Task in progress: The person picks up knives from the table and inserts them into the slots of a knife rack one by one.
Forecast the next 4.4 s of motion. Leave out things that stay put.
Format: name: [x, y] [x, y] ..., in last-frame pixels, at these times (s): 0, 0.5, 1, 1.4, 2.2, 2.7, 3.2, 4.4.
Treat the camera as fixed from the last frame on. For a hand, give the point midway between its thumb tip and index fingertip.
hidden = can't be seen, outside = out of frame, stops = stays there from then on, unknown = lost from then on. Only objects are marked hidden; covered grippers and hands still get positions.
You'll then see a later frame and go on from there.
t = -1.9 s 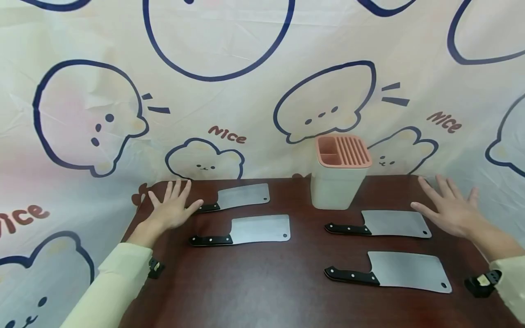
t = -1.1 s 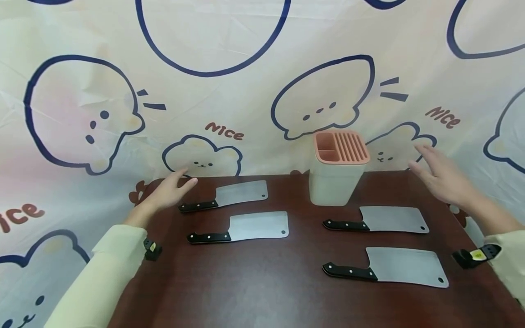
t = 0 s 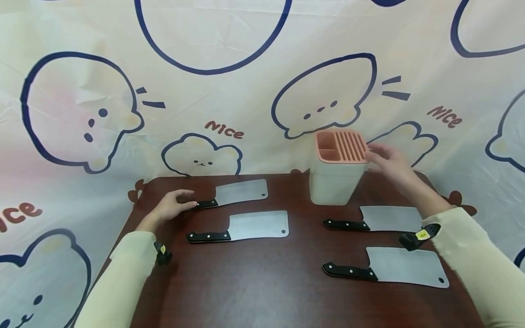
black-handled steel cleaver: [230, 194] [229, 194] [230, 193] [227, 190] [233, 179] [232, 174] [230, 174] [236, 179]
left hand: [190, 198] [189, 205] [190, 207] [187, 198] [189, 166] [196, 153] [199, 144] [224, 135]

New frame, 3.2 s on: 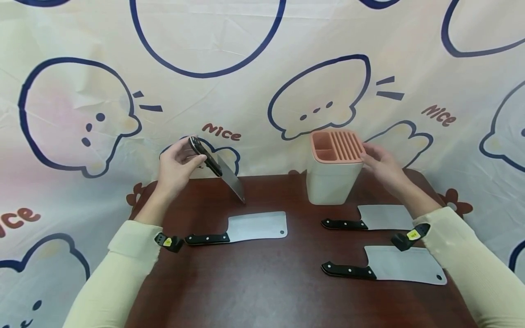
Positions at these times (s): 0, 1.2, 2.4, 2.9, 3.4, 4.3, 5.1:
black-handled steel cleaver: [227, 176] [233, 180] [283, 175] [298, 176] [305, 176] [313, 166] [325, 129]
left hand: [197, 146] [220, 137] [280, 125] [299, 123] [305, 125] [275, 136] [235, 174]
right hand: [355, 147] [360, 140] [317, 145] [301, 151] [301, 156] [311, 143] [335, 98]

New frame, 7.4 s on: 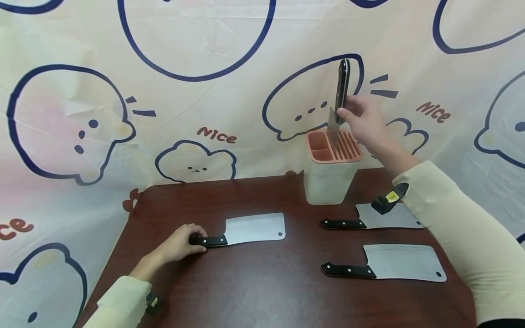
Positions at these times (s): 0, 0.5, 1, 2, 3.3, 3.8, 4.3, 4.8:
black-handled steel cleaver: [240, 230] [239, 228] [239, 223] [234, 212] [245, 202] [269, 188] [291, 183] [296, 184]
left hand: [202, 245] [199, 238] [194, 225] [195, 191] [231, 158] [259, 140] [287, 135] [296, 133]
right hand: [334, 102] [327, 124] [326, 131] [325, 141] [325, 160] [303, 162] [291, 161] [294, 159]

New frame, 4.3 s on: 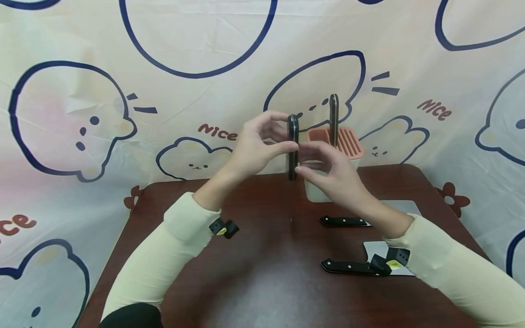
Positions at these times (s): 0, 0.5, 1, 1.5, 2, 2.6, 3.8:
black-handled steel cleaver: [292, 180] [297, 181] [304, 187] [322, 180] [343, 162] [365, 133] [360, 97]
left hand: [288, 132] [297, 131] [296, 131] [276, 148] [278, 179] [295, 202] [331, 223]
right hand: [292, 158] [295, 156] [300, 160] [324, 149] [352, 124] [384, 88] [376, 58]

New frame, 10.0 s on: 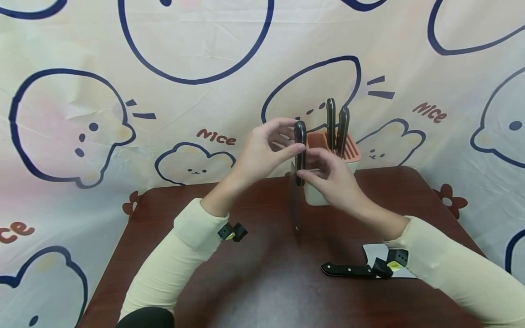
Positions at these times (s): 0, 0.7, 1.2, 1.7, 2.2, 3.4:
black-handled steel cleaver: [298, 189] [325, 185] [347, 188] [362, 184] [378, 167] [377, 108]
left hand: [295, 135] [286, 163] [305, 208] [327, 248] [333, 269] [332, 271]
right hand: [294, 164] [327, 157] [354, 159] [373, 156] [395, 137] [395, 66]

